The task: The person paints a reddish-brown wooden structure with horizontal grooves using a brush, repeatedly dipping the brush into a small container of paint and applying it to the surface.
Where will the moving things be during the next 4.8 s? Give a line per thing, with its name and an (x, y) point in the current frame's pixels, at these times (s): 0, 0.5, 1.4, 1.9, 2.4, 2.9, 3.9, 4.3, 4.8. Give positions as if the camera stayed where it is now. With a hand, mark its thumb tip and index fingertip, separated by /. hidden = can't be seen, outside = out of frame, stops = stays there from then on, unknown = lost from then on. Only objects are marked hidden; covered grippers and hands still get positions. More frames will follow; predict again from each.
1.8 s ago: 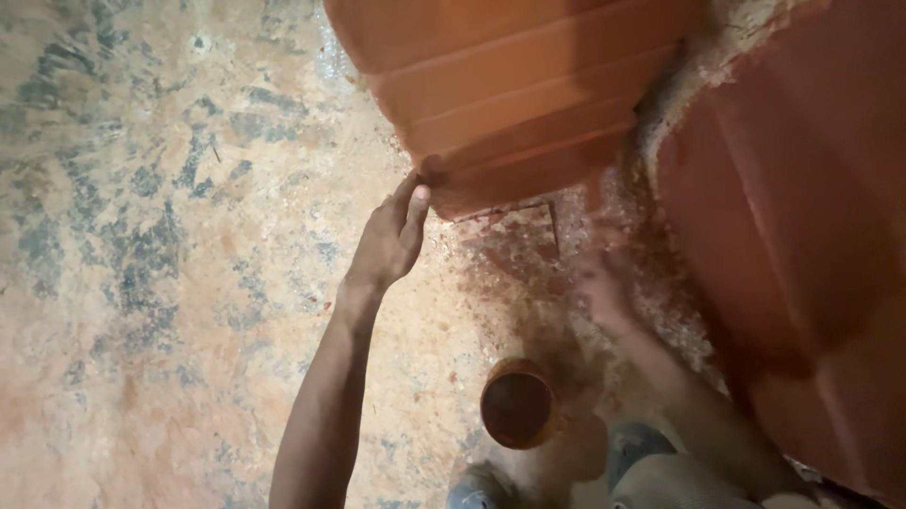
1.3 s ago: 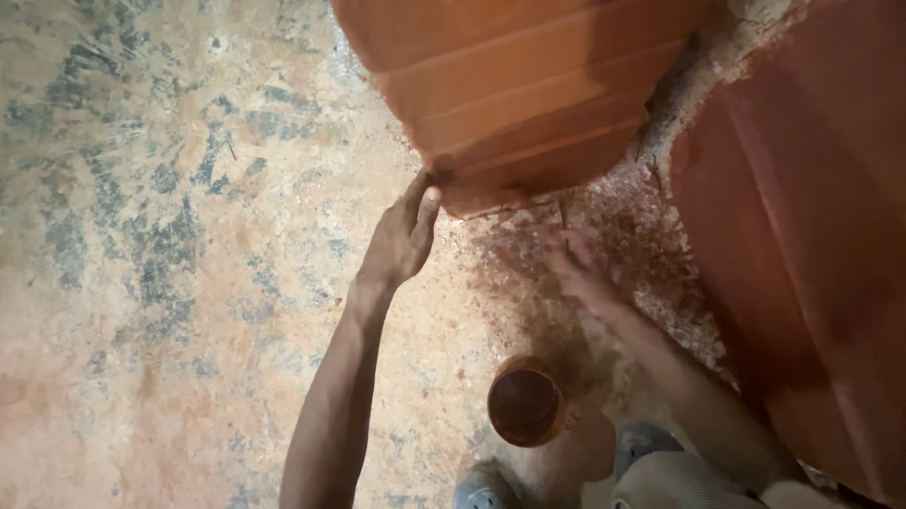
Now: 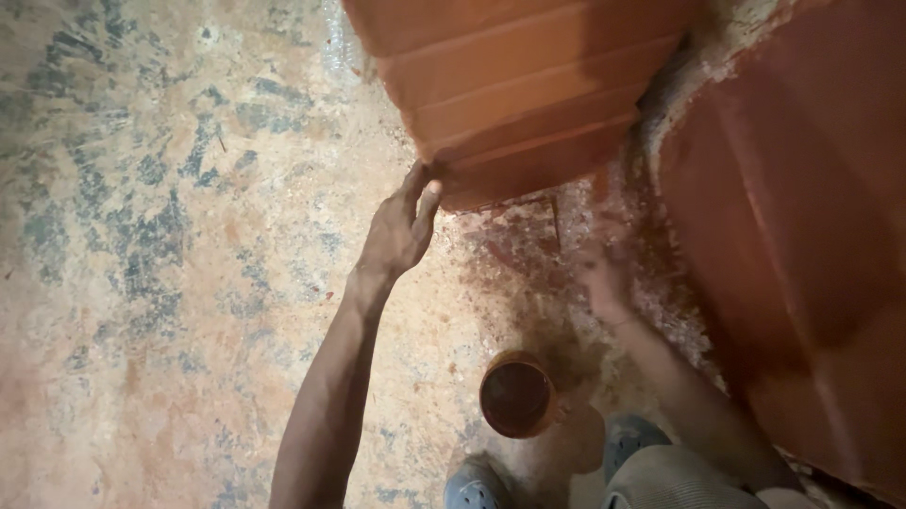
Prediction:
wide paintbrush with wooden handle: (603, 205) (575, 196) (664, 168) (485, 203) (691, 148) (538, 175) (655, 118) (543, 157) (771, 88)
right hand: (590, 242)/(599, 229) (584, 240)/(582, 231) (663, 222)/(664, 201) (519, 253)/(510, 236) (677, 194)/(668, 185) (559, 225)/(547, 202) (654, 187)/(647, 166) (561, 219)/(546, 204) (746, 156)/(735, 152)

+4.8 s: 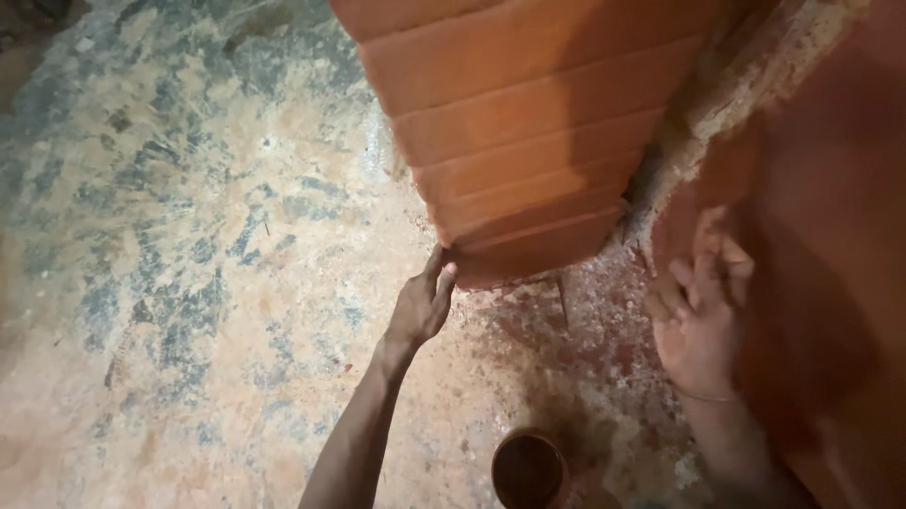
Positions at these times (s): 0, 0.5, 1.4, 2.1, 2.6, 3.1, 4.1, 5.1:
wide paintbrush with wooden handle: (719, 198) (475, 252) (484, 214) (484, 242) (762, 155) (524, 222) (621, 180) (678, 175)
left hand: (450, 265)/(439, 239) (448, 269)/(438, 245) (449, 262)/(440, 239) (415, 220)/(401, 171) (390, 218)/(400, 176) (374, 221)/(398, 176) (377, 216)/(405, 174) (383, 218)/(408, 173)
right hand: (709, 248)/(699, 245) (523, 315)/(503, 283) (526, 271)/(506, 240) (527, 296)/(503, 262) (741, 226)/(734, 192) (566, 274)/(548, 249) (652, 247)/(625, 201) (695, 247)/(677, 213)

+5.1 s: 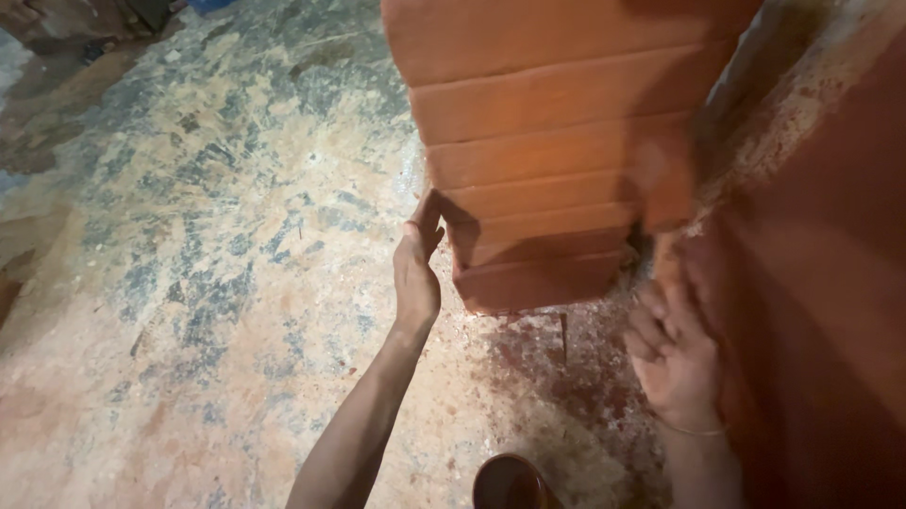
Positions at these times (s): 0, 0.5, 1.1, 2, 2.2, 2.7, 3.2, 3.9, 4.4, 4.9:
wide paintbrush with wooden handle: (665, 219) (476, 267) (655, 241) (494, 233) (508, 202) (497, 319) (540, 189) (551, 249) (570, 279) (638, 213)
right hand: (676, 285)/(662, 252) (512, 315)/(493, 298) (632, 297)/(628, 269) (527, 312)/(515, 271) (528, 284)/(523, 255) (518, 363)/(512, 333) (566, 298)/(563, 244) (585, 306)/(568, 275) (585, 339)/(583, 312) (669, 298)/(660, 253)

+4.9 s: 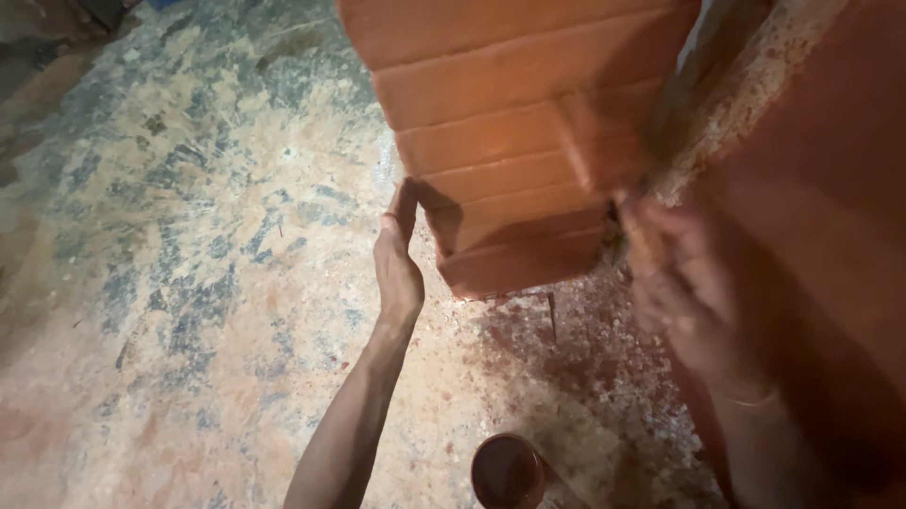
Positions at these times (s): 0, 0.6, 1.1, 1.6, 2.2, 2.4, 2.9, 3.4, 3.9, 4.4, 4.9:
wide paintbrush with wooden handle: (617, 181) (611, 273) (685, 96) (582, 279) (506, 223) (481, 300) (502, 156) (496, 294) (557, 161) (524, 287) (565, 210)
right hand: (652, 265)/(642, 221) (624, 314)/(613, 293) (709, 224)/(715, 176) (598, 319)/(588, 300) (523, 288)/(517, 280) (498, 335)/(492, 320) (548, 271)/(536, 221) (516, 333)/(509, 312) (591, 268)/(587, 224) (538, 327)/(535, 305) (578, 273)/(579, 249)

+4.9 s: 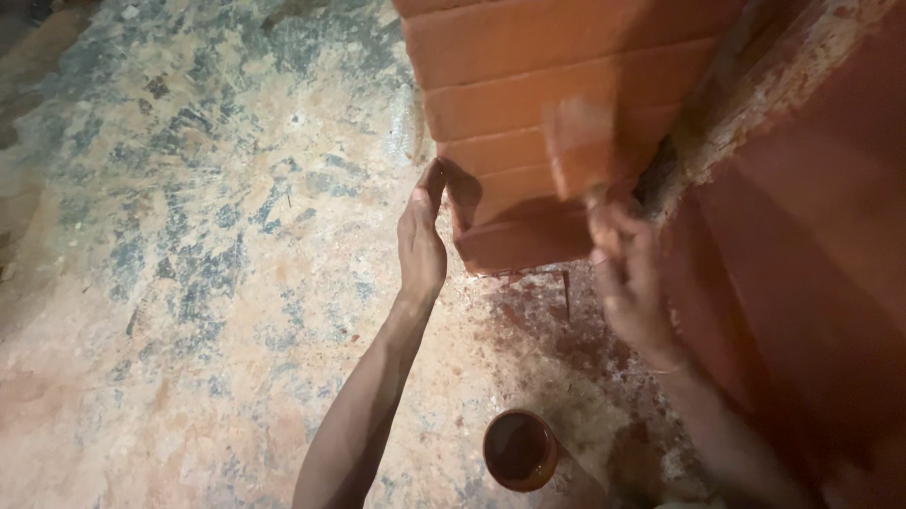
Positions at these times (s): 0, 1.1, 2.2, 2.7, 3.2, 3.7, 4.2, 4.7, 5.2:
wide paintbrush with wooden handle: (592, 184) (629, 247) (577, 271) (652, 229) (476, 280) (649, 249) (530, 270) (570, 271) (595, 273)
left hand: (413, 188)/(433, 162) (421, 191)/(434, 161) (426, 192)/(433, 163) (446, 193)/(433, 157) (442, 199)/(431, 163) (457, 207)/(445, 178) (450, 208)/(442, 177) stops
right hand: (603, 251)/(605, 225) (641, 289)/(640, 279) (593, 302)/(591, 281) (653, 269)/(646, 256) (495, 307)/(479, 279) (649, 274)/(647, 281) (542, 310)/(537, 291) (568, 312)/(573, 292) (599, 309)/(597, 300)

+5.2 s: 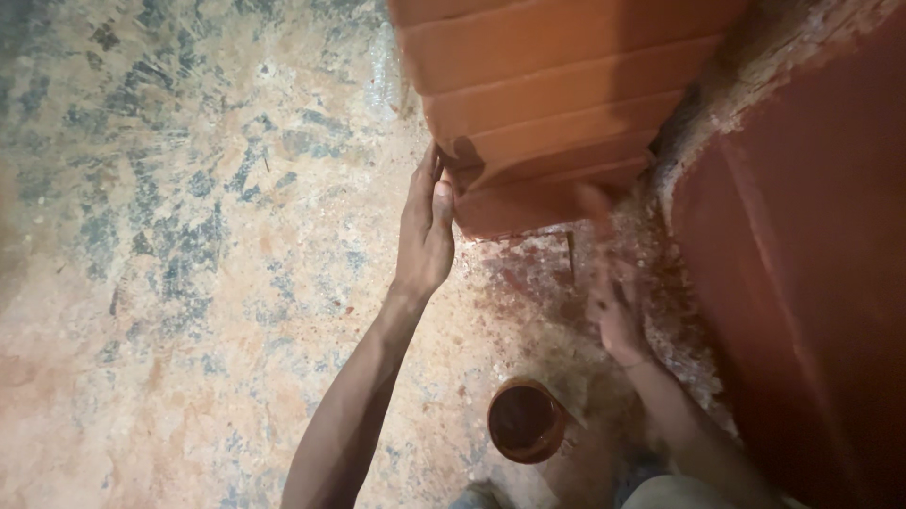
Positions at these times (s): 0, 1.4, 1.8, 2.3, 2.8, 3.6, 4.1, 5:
wide paintbrush with wooden handle: (602, 233) (503, 258) (652, 235) (484, 264) (668, 228) (631, 225) (517, 239) (561, 218)
right hand: (606, 272)/(603, 261) (524, 296)/(512, 272) (644, 264)/(640, 255) (523, 297)/(514, 271) (658, 257)/(651, 255) (636, 266)/(634, 252) (534, 288)/(526, 263) (573, 266)/(558, 254)

